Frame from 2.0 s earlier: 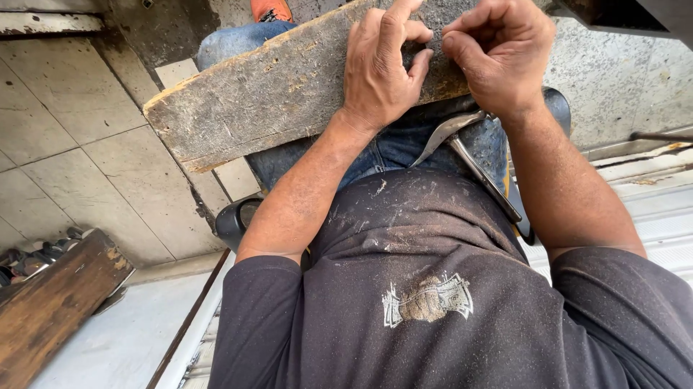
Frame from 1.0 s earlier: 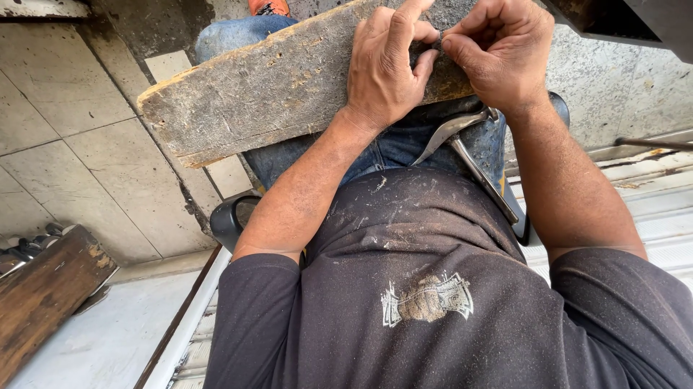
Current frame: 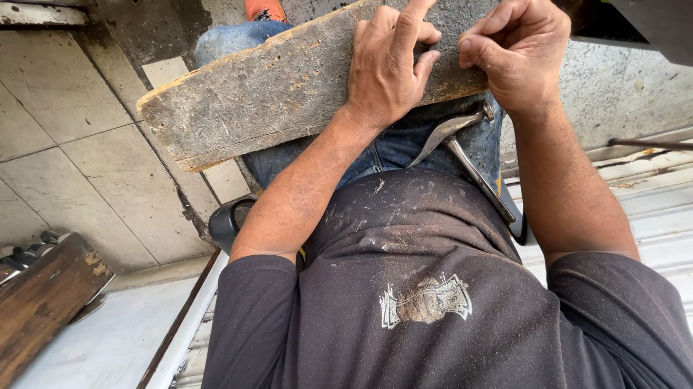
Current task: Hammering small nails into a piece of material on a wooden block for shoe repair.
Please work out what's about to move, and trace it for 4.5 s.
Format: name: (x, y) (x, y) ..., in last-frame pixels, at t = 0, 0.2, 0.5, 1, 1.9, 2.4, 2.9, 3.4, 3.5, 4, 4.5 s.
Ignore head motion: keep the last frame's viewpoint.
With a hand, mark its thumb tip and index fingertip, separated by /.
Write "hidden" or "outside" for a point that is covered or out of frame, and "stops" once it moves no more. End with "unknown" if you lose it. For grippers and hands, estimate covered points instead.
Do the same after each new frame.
small dark piece of heel material: hidden (434, 45) (416, 51) (418, 50) hidden hidden (444, 39) (443, 42) stops
left hand: (436, 55)/outside (430, 61)/(429, 5) (429, 51)/(421, 2) (432, 51)/(415, 0) (429, 48)/(432, 5) (447, 41)/(445, 45) (436, 45)/(447, 13) (437, 44)/(445, 8) (435, 44)/(446, 8) (439, 36)/(458, 16) (432, 42)/outside
right hand: (455, 38)/(492, 34) (455, 39)/(490, 30) (445, 38)/(471, 42) (440, 37)/(456, 39) (444, 38)/(455, 36) (446, 46)/(447, 35) (454, 49)/(456, 31) (450, 46)/(453, 36) (449, 48)/(456, 34) (449, 47)/(455, 34) (456, 43)/(455, 34)

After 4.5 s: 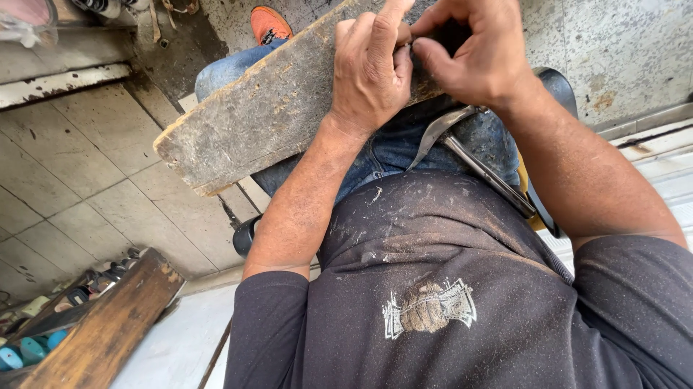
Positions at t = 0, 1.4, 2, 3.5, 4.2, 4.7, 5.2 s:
steel cobbler's hammer: (463, 152) (487, 129) (473, 47) (502, 140) (477, 135) stops
left hand: (399, 43)/outside (405, 37)/outside (403, 39)/outside (396, 53)/outside (403, 48)/(400, 43) (404, 50)/(390, 41) (400, 45)/(390, 46)
right hand: (421, 40)/(417, 32) (497, 161)/(502, 142) (488, 85)/(480, 67) (502, 166)/(513, 143) (485, 170)/(484, 140) (487, 171)/(483, 142) (496, 171)/(489, 135)

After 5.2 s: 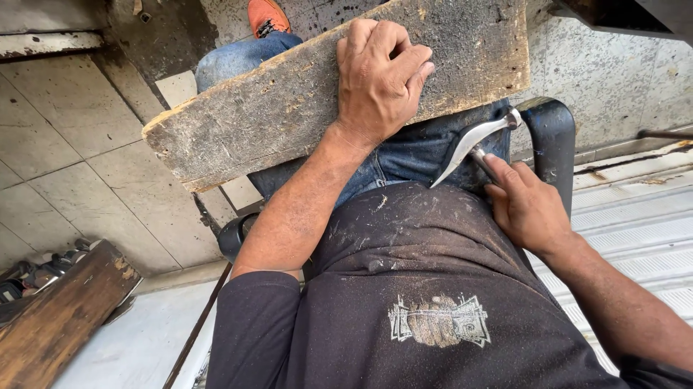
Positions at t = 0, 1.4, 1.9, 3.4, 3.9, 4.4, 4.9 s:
steel cobbler's hammer: (480, 156) (486, 82) (494, 161) (485, 157) (521, 98) (485, 76) (542, 104)
left hand: (429, 64)/(423, 65) (425, 51)/(407, 71) (437, 71)/(415, 60) (428, 65)/(422, 67) (423, 63)/(418, 68) (406, 61)/(413, 65) (429, 80)/(419, 56)
right hand: (492, 191)/(490, 157) (492, 120)/(484, 95) (495, 186)/(496, 166) (495, 188)/(493, 157) (535, 140)/(525, 118) (500, 120)/(488, 94) (537, 148)/(528, 124)

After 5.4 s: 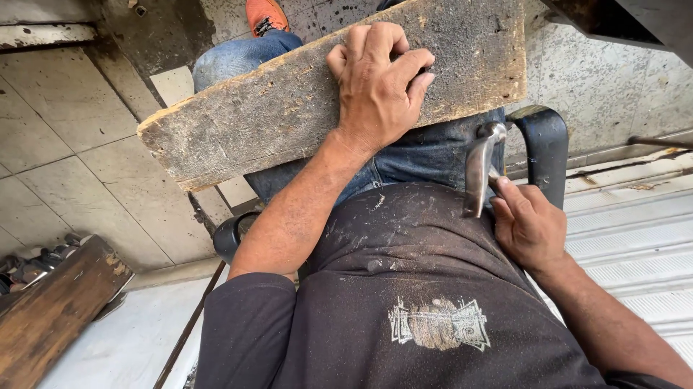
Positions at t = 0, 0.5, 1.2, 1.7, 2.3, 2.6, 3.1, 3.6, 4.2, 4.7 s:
steel cobbler's hammer: (489, 173) (477, 172) (473, 174) (472, 175) (478, 171) (473, 171) (493, 175) (505, 127) (488, 86) (498, 89)
right hand: (497, 202)/(502, 179) (487, 198)/(492, 177) (484, 201)/(487, 179) (481, 201)/(484, 179) (491, 200)/(496, 177) (487, 201)/(489, 176) (510, 202)/(510, 176) (499, 152)/(502, 127) (497, 132)/(509, 142) (498, 137)/(496, 114)

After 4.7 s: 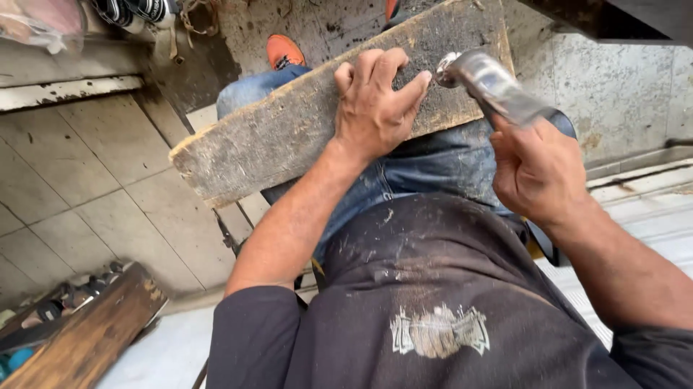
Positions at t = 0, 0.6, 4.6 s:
steel cobbler's hammer: (493, 95) (472, 169) (469, 196)
left hand: (418, 88)/(427, 78) (433, 82)/(432, 88) (361, 106)/(345, 91)
right hand: (499, 141)/(494, 118) (499, 198)/(488, 182) (415, 61)/(418, 67)

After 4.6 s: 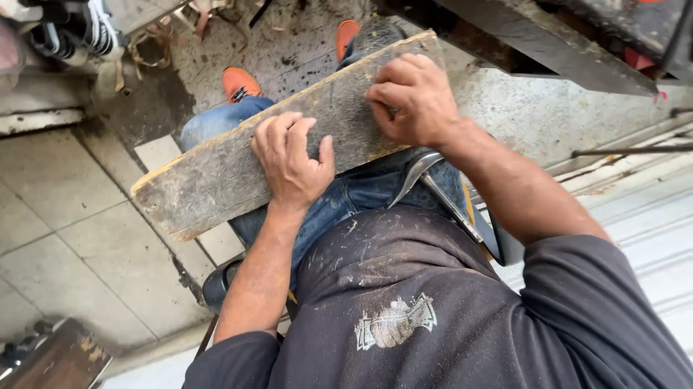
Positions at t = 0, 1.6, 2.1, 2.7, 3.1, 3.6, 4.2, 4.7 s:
small dark piece of heel material: hidden (378, 98) (378, 98) (377, 93) (379, 92) (376, 89) (377, 83) hidden
small nail: hidden hidden (385, 189) (374, 164) (366, 148) (356, 127) (381, 102) hidden
left hand: (326, 134)/(310, 121) (343, 147)/(337, 143) (385, 189)/(382, 182) (337, 163)/(339, 161) (338, 150)/(336, 147) (357, 130)/(355, 123) (374, 110)/(379, 98) (379, 91)/(378, 92)
right hand: (370, 95)/(372, 100) (398, 128)/(394, 116) (387, 188)/(386, 161) (382, 92)/(381, 88) (384, 96)/(385, 91) (388, 109)/(384, 85) (382, 106)/(383, 107) (409, 87)/(414, 86)

